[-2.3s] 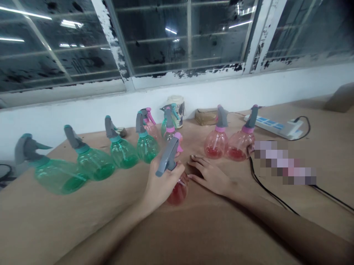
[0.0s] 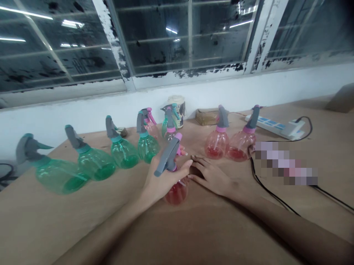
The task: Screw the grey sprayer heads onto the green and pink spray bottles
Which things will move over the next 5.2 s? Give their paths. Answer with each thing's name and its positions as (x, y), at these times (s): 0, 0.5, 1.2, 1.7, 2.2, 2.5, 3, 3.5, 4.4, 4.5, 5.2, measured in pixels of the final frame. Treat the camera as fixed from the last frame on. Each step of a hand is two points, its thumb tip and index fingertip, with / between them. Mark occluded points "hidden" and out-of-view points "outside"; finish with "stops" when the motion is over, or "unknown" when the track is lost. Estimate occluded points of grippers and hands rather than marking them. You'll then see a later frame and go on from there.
pink spray bottle with grey head: (175, 185) (176, 184) (177, 183) (175, 184) (174, 181) (177, 181) (192, 150) (197, 139) (194, 137) stops
left hand: (187, 162)/(183, 162) (181, 160)/(179, 168) (180, 160)/(183, 157) (184, 160)/(182, 153) (184, 158)/(181, 158) (180, 157)/(179, 158) (197, 131)/(192, 131) (204, 120)/(196, 127) (190, 144)/(187, 131) (189, 147)/(187, 133) (184, 161)/(187, 148)
right hand: (191, 177)/(189, 164) (190, 177)/(189, 164) (190, 177)/(189, 164) (190, 177)/(189, 164) (190, 177)/(189, 163) (190, 177)/(188, 164) (209, 182)/(202, 168) (232, 188)/(224, 175) (226, 151)/(224, 144) (227, 151)/(225, 144) (219, 140)/(224, 130)

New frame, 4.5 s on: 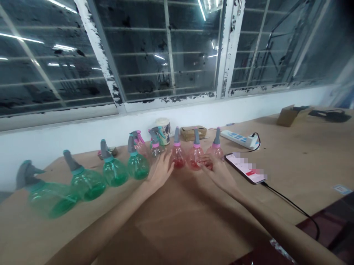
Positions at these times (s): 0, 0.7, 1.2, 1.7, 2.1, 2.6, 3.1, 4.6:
pink spray bottle with grey head: (196, 154) (196, 154) (195, 156) (185, 182) (167, 202) (163, 205) (167, 198) (165, 195)
left hand: (174, 163)/(172, 151) (170, 175)/(172, 164) (174, 204)/(180, 191) (181, 187)/(171, 164) (174, 183)/(168, 167) (171, 180)/(172, 174) (171, 177)/(172, 175) (168, 172)/(169, 165)
right hand: (201, 164)/(200, 158) (196, 156)/(200, 147) (194, 148)/(197, 148) (181, 175)/(187, 173) (169, 195)/(171, 191) (188, 178)/(185, 178) (184, 181)/(182, 178) (190, 174)/(185, 172)

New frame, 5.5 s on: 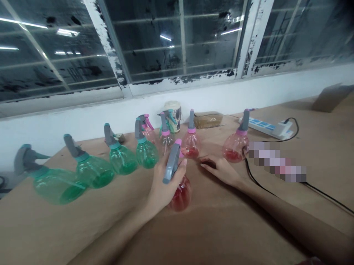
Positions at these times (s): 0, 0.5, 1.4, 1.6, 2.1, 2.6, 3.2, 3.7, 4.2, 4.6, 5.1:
left hand: (184, 163)/(183, 152) (186, 165)/(184, 166) (183, 162)/(182, 154) (184, 163)/(184, 155) (184, 162)/(183, 153) (187, 163)/(182, 170) (183, 164)/(182, 158) (183, 163)/(181, 162) unknown

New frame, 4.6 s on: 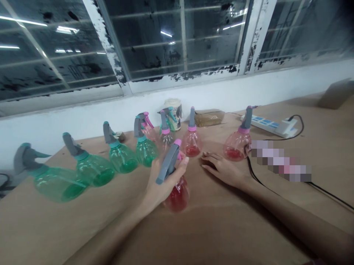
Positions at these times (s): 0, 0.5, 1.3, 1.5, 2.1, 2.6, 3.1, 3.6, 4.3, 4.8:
pink spray bottle with grey head: (176, 189) (177, 185) (177, 184) (177, 184) (180, 180) (194, 168) (214, 145) (213, 139) stops
pink spray bottle with grey head: (239, 141) (239, 141) (239, 141) (239, 141) (239, 141) (239, 141) (238, 139) (247, 149) (228, 178) (175, 199)
left hand: (185, 160)/(183, 163) (181, 160)/(178, 164) (181, 158)/(181, 149) (181, 157)/(180, 150) (187, 154)/(185, 149) (203, 145)/(193, 133) (221, 124)/(219, 114) (225, 117)/(214, 109) (224, 182)/(209, 148) (186, 182)/(173, 154)
right hand: (205, 167)/(201, 160) (205, 166)/(201, 159) (206, 167)/(201, 155) (207, 167)/(202, 153) (206, 167)/(203, 153) (261, 138)/(261, 137) (232, 139)/(237, 129) (242, 153)/(246, 145) (222, 193)/(226, 178) (164, 214)/(169, 188)

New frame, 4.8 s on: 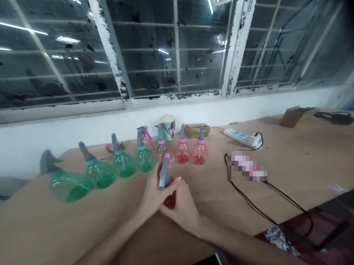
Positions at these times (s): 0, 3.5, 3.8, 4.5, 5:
left hand: (177, 179)/(168, 160) (168, 170)/(169, 164) stops
right hand: (161, 204)/(165, 186) (178, 182)/(174, 176) stops

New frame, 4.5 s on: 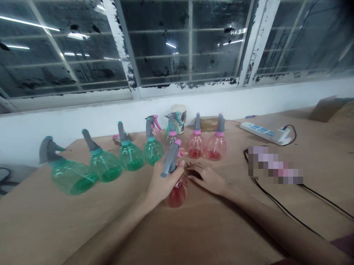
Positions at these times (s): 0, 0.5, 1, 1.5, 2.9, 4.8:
left hand: (182, 162)/(183, 157) (182, 162)/(183, 155) (183, 162)/(183, 164) (182, 164)/(179, 170) (182, 163)/(180, 154) (181, 163)/(181, 166)

